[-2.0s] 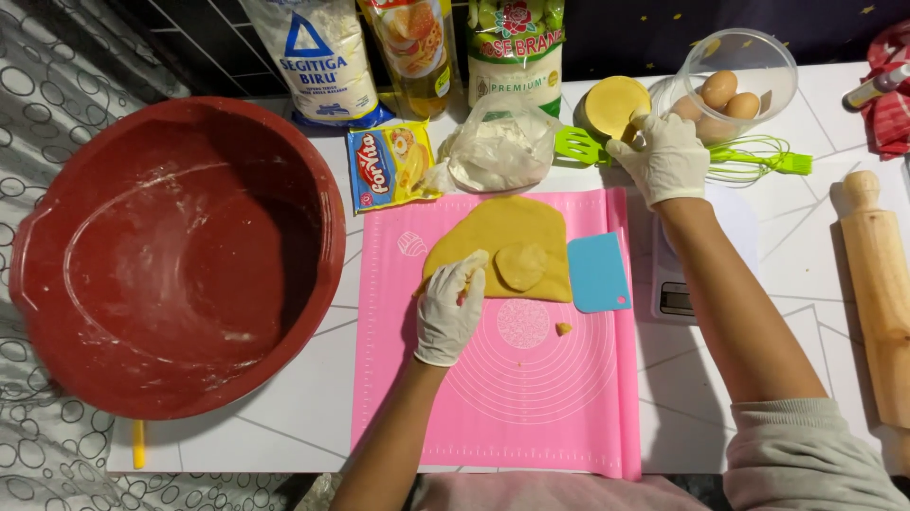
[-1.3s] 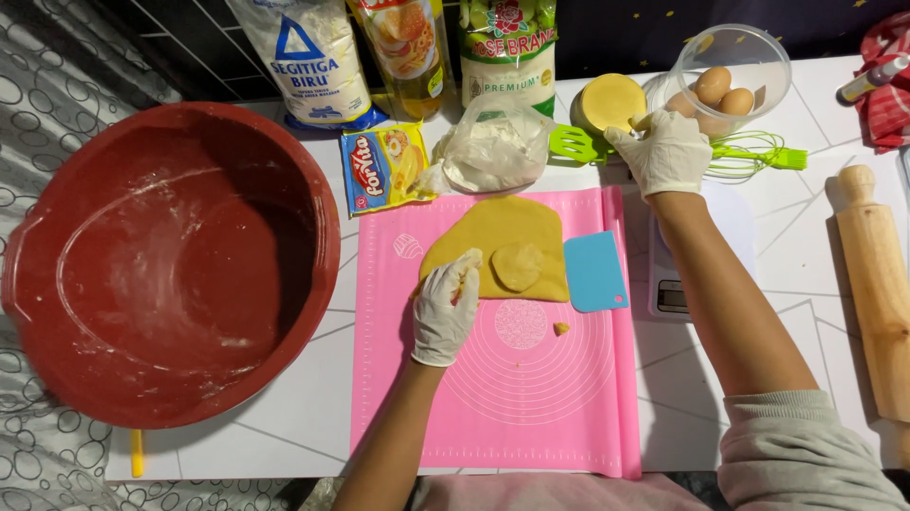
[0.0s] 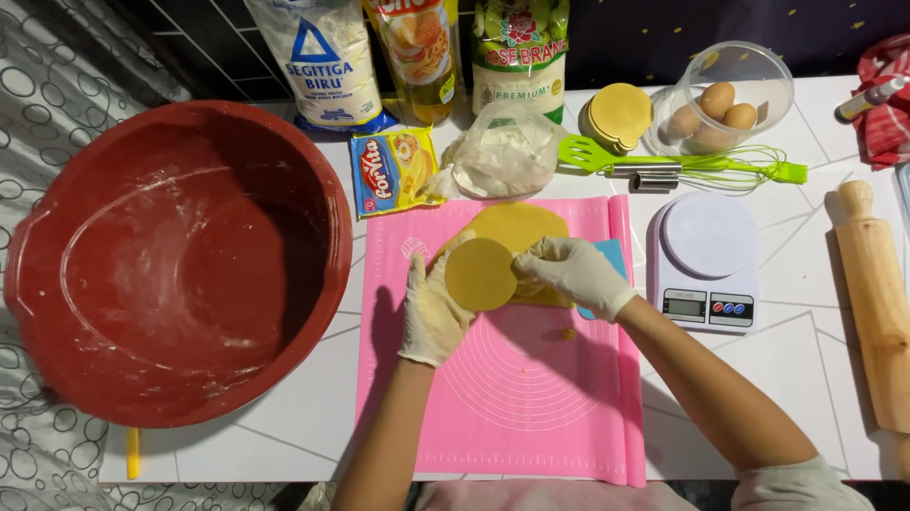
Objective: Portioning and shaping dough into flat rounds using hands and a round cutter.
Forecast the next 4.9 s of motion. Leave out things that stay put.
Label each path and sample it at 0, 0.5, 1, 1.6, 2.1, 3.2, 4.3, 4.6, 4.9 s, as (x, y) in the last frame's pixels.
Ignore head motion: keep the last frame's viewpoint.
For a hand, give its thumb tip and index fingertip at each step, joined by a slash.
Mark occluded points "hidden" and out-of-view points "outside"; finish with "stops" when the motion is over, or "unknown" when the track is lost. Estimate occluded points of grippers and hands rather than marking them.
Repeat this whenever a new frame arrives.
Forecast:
round gold cake board with tab: (479, 274) (465, 272) (466, 275) (467, 275) (468, 273) (460, 271) (477, 275) (483, 280) (459, 266)
left hand: (411, 251)/(465, 233) (408, 258)/(445, 238) (407, 259)/(442, 237) (409, 260)/(445, 239) (409, 260)/(441, 237) (419, 252)/(442, 237) (434, 253)/(453, 238) (429, 253)/(443, 241) (414, 257)/(421, 247)
right hand: (506, 263)/(511, 272) (503, 129)/(503, 123) (496, 154)/(493, 140) (492, 158)/(492, 145) (501, 152)/(505, 135) (532, 349)/(483, 270) (468, 318)/(447, 291) (512, 343)/(483, 289) (516, 256)/(514, 247)

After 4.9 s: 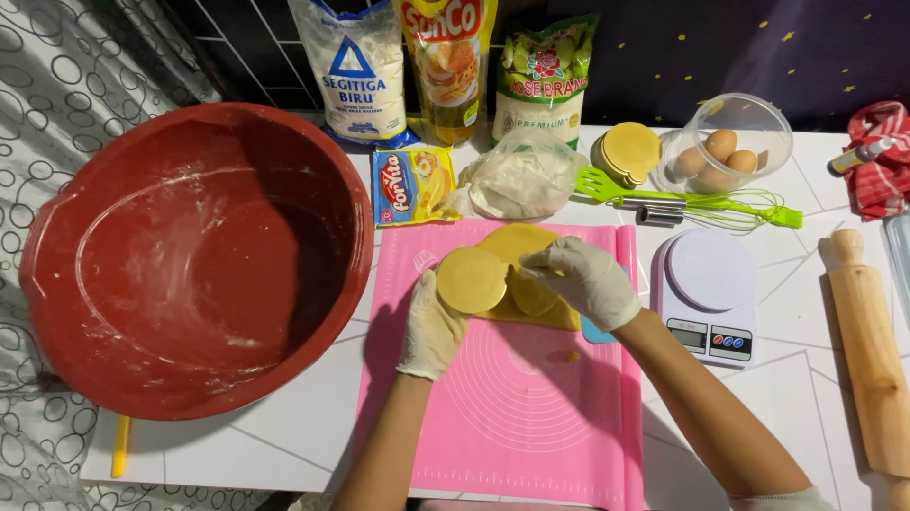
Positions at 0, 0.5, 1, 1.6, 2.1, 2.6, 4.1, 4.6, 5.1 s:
round gold cake board with tab: (471, 280) (469, 277) (496, 294) (500, 301) (530, 323) (613, 336) hidden outside outside
small flat dough round: (532, 294) (533, 291) (499, 298) (501, 297) (527, 317) (604, 331) hidden outside outside
left hand: (428, 267)/(435, 259) (426, 269)/(434, 259) (470, 270)/(473, 275) (490, 278)/(479, 281) (509, 305)/(499, 283) (530, 326)/(531, 313) (566, 372)/(572, 355) (567, 393)/(569, 360) (563, 415)/(563, 384)
right hand: (527, 274)/(526, 265) (529, 305)/(542, 276) (502, 284)/(499, 274) (511, 317)/(504, 282) (535, 302)/(530, 286) (620, 325)/(609, 303) unknown

